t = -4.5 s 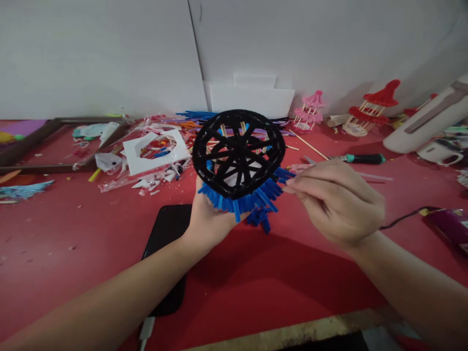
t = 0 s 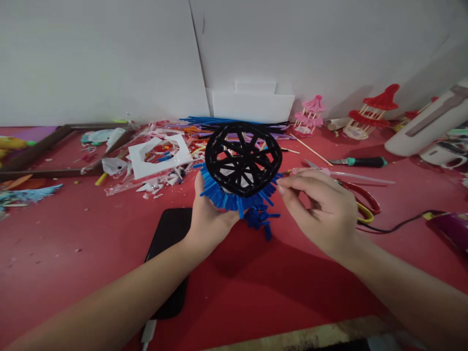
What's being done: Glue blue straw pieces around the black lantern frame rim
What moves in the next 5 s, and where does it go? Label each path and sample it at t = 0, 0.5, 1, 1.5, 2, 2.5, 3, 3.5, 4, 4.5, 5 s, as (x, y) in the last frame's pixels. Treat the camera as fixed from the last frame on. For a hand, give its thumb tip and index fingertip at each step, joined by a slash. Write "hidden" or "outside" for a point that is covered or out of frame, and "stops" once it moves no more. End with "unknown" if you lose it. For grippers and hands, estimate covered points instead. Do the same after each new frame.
black lantern frame with blue fringe: (242, 169) (246, 171) (237, 166) (246, 168) (246, 169) (247, 169) (248, 169) (252, 171) (258, 174) (240, 165) (254, 166)
left hand: (260, 207)/(226, 167) (260, 211)/(227, 164) (259, 204)/(235, 180) (265, 209)/(244, 186) (267, 212)/(245, 189) unknown
right hand: (286, 186)/(277, 187) (288, 187)/(280, 189) (285, 194)/(277, 185) (286, 189)/(280, 190) (289, 193)/(279, 192) (287, 204)/(281, 191) (295, 216)/(280, 184) (293, 217)/(279, 197) (293, 219)/(278, 201) (288, 189)/(283, 178) (273, 195)/(272, 196)

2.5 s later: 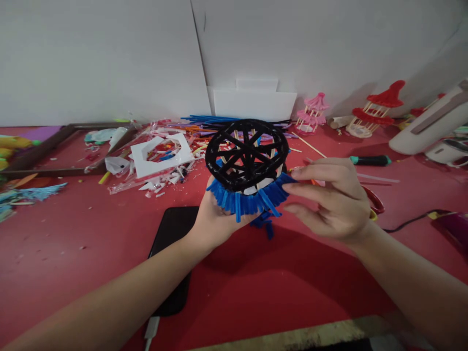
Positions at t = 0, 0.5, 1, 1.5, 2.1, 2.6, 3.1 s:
black lantern frame with blue fringe: (249, 167) (249, 167) (254, 169) (259, 172) (241, 164) (255, 164) (251, 164)
right hand: (289, 202)/(283, 190) (297, 214)/(282, 183) (295, 215)/(281, 196) (295, 217)/(280, 199) (290, 187)/(285, 176) (275, 193)/(274, 195) (282, 190)/(270, 186)

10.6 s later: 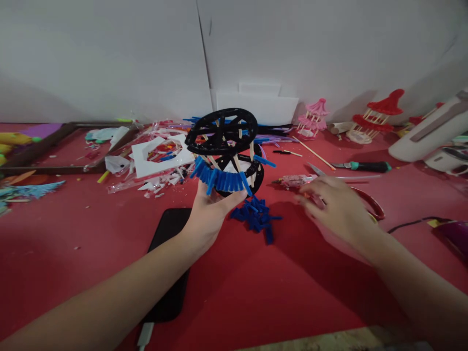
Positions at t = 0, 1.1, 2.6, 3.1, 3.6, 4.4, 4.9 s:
black lantern frame with blue fringe: (226, 153) (232, 155) (232, 154) (233, 154) (232, 154) (262, 169) (265, 171)
short blue straw piece: hidden (285, 174) (291, 206) (291, 215) (295, 215) (287, 202) (285, 204)
left hand: (251, 190)/(228, 171) (253, 196)/(228, 175) (254, 194)/(230, 172) (255, 195)/(229, 175) (254, 194)/(229, 173) (264, 209)/(241, 188) (268, 209)/(241, 185)
right hand: (296, 200)/(298, 199) (290, 179)/(285, 166) (290, 208)/(286, 209) (283, 219)/(287, 219) (288, 221)/(295, 217) (290, 210)/(288, 209) (291, 211)/(286, 213)

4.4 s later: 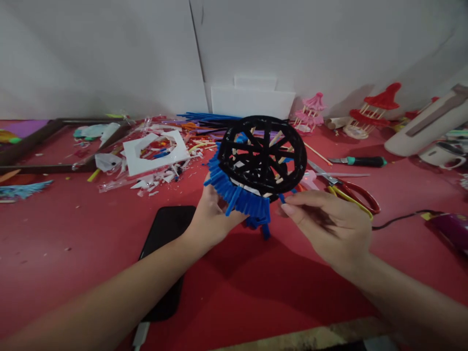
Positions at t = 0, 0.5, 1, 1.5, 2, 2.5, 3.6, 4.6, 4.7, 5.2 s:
black lantern frame with blue fringe: (257, 166) (260, 167) (243, 158) (227, 153) (226, 153) (231, 153) (257, 166) (259, 167) stops
short blue straw piece: (282, 199) (280, 201) (271, 186) (256, 172) (256, 172) (260, 176) (280, 201) (283, 206) stops
short blue straw piece: hidden hidden hidden hidden (267, 214) (265, 212) (293, 191) (290, 196) (291, 198) (295, 199)
left hand: (260, 206)/(235, 186) (263, 206)/(236, 182) (254, 197)/(228, 179) (247, 187)/(221, 180) (248, 187)/(220, 178) (250, 190)/(223, 177) (258, 208)/(231, 182) (260, 212)/(235, 193) (261, 215)/(236, 193) (264, 216)/(239, 195)
right hand: (285, 207)/(283, 205) (287, 208)/(281, 210) (287, 204)/(292, 206) (269, 219)/(259, 222) (274, 216)/(265, 220) (278, 213)/(265, 219) (301, 197)/(294, 193) (295, 200)/(291, 196) (297, 200)/(291, 202) (297, 204)/(298, 210)

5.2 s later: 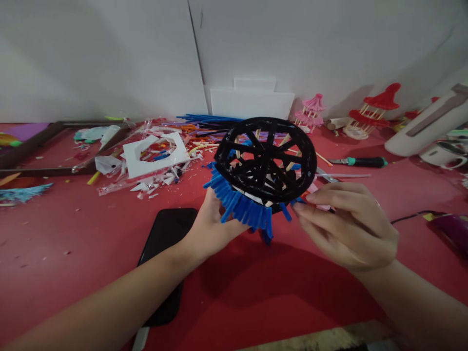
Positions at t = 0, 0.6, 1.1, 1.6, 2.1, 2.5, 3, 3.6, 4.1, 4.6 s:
black lantern frame with blue fringe: (262, 172) (222, 152) (227, 152) (246, 162) (254, 165) (257, 166) (252, 165) (258, 170) stops
short blue straw piece: hidden hidden (263, 224) (282, 210) (276, 210) (274, 212) (271, 206) (275, 210) stops
left hand: (264, 219)/(239, 197) (249, 191)/(225, 176) (252, 192)/(226, 174) (257, 204)/(236, 199) (265, 203)/(241, 177) (266, 202)/(241, 177) (259, 209)/(238, 197) (267, 208)/(242, 199) (263, 211)/(239, 206) (263, 212)/(242, 194)
right hand: (298, 206)/(298, 212) (285, 210)/(282, 212) (268, 223)/(263, 227) (286, 211)/(289, 222) (279, 211)/(284, 223) (277, 212)/(284, 222) (283, 214)/(285, 206) (279, 216)/(276, 205) (281, 215)/(282, 220) (282, 217)/(278, 223)

